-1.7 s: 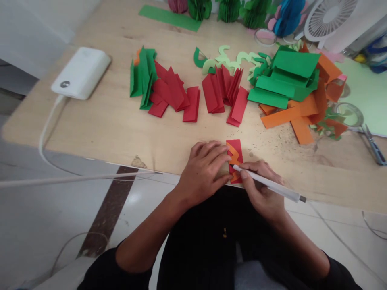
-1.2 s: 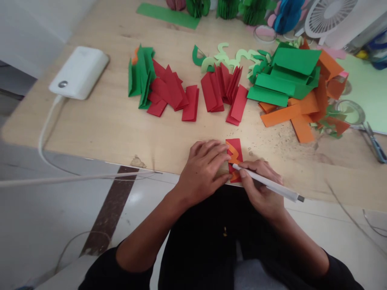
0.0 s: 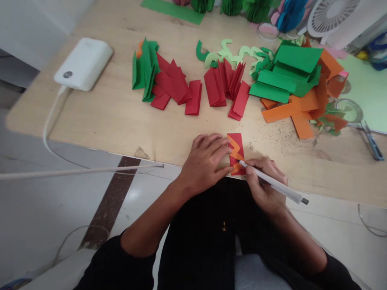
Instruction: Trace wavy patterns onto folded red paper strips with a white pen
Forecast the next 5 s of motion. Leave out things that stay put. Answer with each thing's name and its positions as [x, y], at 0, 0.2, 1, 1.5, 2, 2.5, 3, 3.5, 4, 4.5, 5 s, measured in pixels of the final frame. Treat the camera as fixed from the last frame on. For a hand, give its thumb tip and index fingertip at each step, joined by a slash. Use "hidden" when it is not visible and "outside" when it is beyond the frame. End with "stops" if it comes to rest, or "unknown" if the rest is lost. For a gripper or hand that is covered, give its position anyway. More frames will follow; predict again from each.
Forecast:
white pen: [273, 183] [273, 183] [274, 185] [276, 183] [275, 182] [275, 182] [273, 183] [271, 182] [269, 183] [260, 188] [261, 189]
left hand: [232, 167]/[232, 154] [233, 168]/[232, 154] [232, 168]/[231, 155] [232, 168]/[232, 155] [233, 168]/[232, 155] [234, 170]/[231, 155] [235, 171]/[231, 154] [234, 171]/[231, 154] [234, 171]/[232, 155] [234, 172]/[233, 155] [222, 173]/[231, 156]
right hand: [249, 167]/[245, 168] [248, 167]/[245, 168] [249, 169]/[245, 170] [249, 168]/[246, 171] [247, 167]/[245, 172] [248, 168]/[245, 173] [245, 170]/[243, 175] [244, 170]/[242, 174] [248, 167]/[241, 158] stops

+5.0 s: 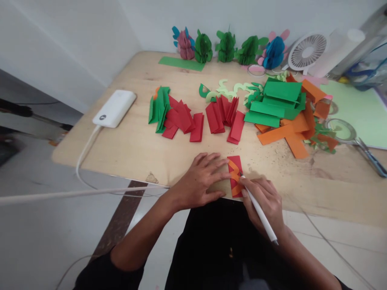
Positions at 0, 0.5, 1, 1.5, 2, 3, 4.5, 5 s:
white pen: [259, 210] [268, 202] [260, 179] [257, 178] [258, 181] [259, 179] [259, 182] [262, 187]
right hand: [245, 191]/[237, 180] [247, 185]/[240, 177] [238, 171]/[235, 168] [237, 170]/[234, 168] [238, 171]/[234, 170] [239, 171]/[236, 169] [239, 172]/[236, 170] [242, 176]/[238, 174]

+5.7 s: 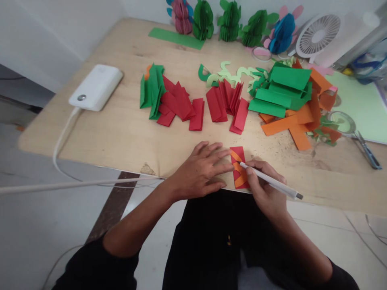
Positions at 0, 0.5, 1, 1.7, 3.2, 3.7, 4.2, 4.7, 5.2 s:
white pen: [271, 180] [272, 180] [270, 180] [274, 175] [273, 177] [270, 175] [270, 189] [257, 191] [257, 194]
left hand: [226, 185]/[233, 170] [226, 185]/[233, 171] [226, 184]/[233, 170] [225, 185]/[233, 171] [225, 184]/[233, 170] [226, 184]/[233, 170] [225, 184]/[233, 170] [240, 172]/[234, 165] [238, 171]/[235, 171]
right hand: [248, 169]/[246, 168] [248, 168]/[246, 167] [247, 169]/[244, 169] [248, 165]/[245, 166] [249, 167]/[246, 168] [247, 165]/[244, 164] [254, 174]/[248, 167] [248, 179]/[246, 169] [252, 183]/[247, 171]

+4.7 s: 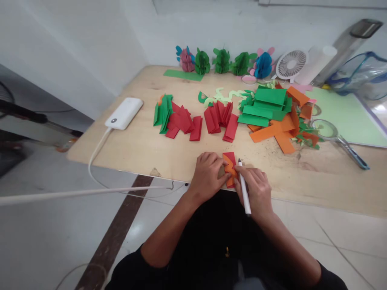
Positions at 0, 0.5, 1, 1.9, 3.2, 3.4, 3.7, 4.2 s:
white pen: [244, 188] [245, 191] [244, 191] [264, 190] [277, 197] [277, 197] [275, 197] [273, 197]
orange wavy paper template: [230, 169] [232, 173] [231, 172] [247, 175] [257, 169] [255, 169] stops
folded red paper strip: [230, 170] [230, 172] [233, 174] [233, 174] [178, 122] [180, 121] stops
left hand: [231, 173]/[226, 168] [230, 173]/[227, 173] [224, 165]/[226, 160] [235, 161]/[236, 162] [180, 137]/[182, 131] [188, 129]/[189, 124] [200, 132]/[202, 125] [225, 128]/[220, 108]
right hand: [237, 178]/[234, 169] [241, 182]/[235, 170] [240, 183]/[236, 171] [250, 180]/[249, 172] [260, 177]/[261, 172] [259, 178]/[260, 172] [259, 179]/[259, 173] [257, 178]/[257, 172]

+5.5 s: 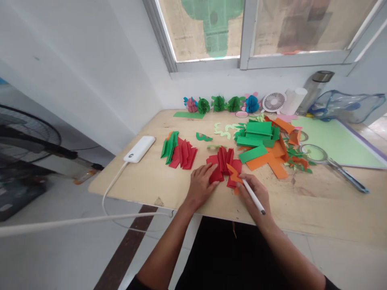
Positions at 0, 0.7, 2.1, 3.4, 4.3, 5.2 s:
white pen: [253, 196] [259, 179] [262, 181] [263, 181] [249, 206] [250, 222]
orange wavy paper template: [235, 176] [242, 166] [246, 166] [245, 165] [231, 189] [229, 195]
folded red paper strip: [235, 172] [230, 169] [238, 169] [238, 170] [229, 193] [224, 190]
folded red paper strip: hidden hidden hidden [236, 160] [234, 170] [234, 170]
left hand: [218, 181]/[217, 165] [234, 182]/[228, 180] [237, 180]/[233, 175] [229, 180]/[230, 177] [226, 201]/[231, 199] [226, 201]/[229, 199]
right hand: [239, 183]/[239, 178] [243, 169]/[245, 165] [247, 169]/[248, 165] [247, 169]/[249, 166] [236, 192]/[236, 188] [242, 208]/[236, 200]

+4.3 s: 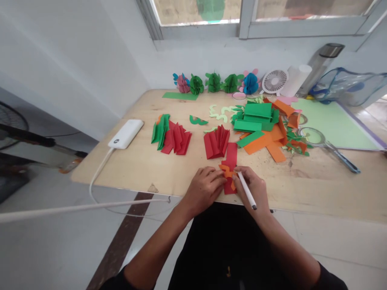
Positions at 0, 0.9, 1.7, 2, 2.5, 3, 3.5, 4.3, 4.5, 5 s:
white pen: [247, 190] [248, 204] [235, 199] [237, 198] [237, 196] [237, 196] [236, 196] [233, 200] [231, 202] [231, 203]
orange wavy paper template: [228, 174] [226, 180] [226, 178] [226, 177] [226, 177] [227, 177] [227, 177] [223, 180] stops
folded red paper strip: [229, 178] [228, 178] [227, 178] [227, 177] [227, 177] [227, 177] [227, 177] [224, 180] stops
right hand: [234, 176]/[233, 172] [239, 192]/[234, 184] [236, 191]/[226, 181] [238, 190]/[228, 181] [238, 189]/[227, 178] [239, 188]/[227, 177] [238, 188]/[227, 177] [236, 192]/[223, 182] stops

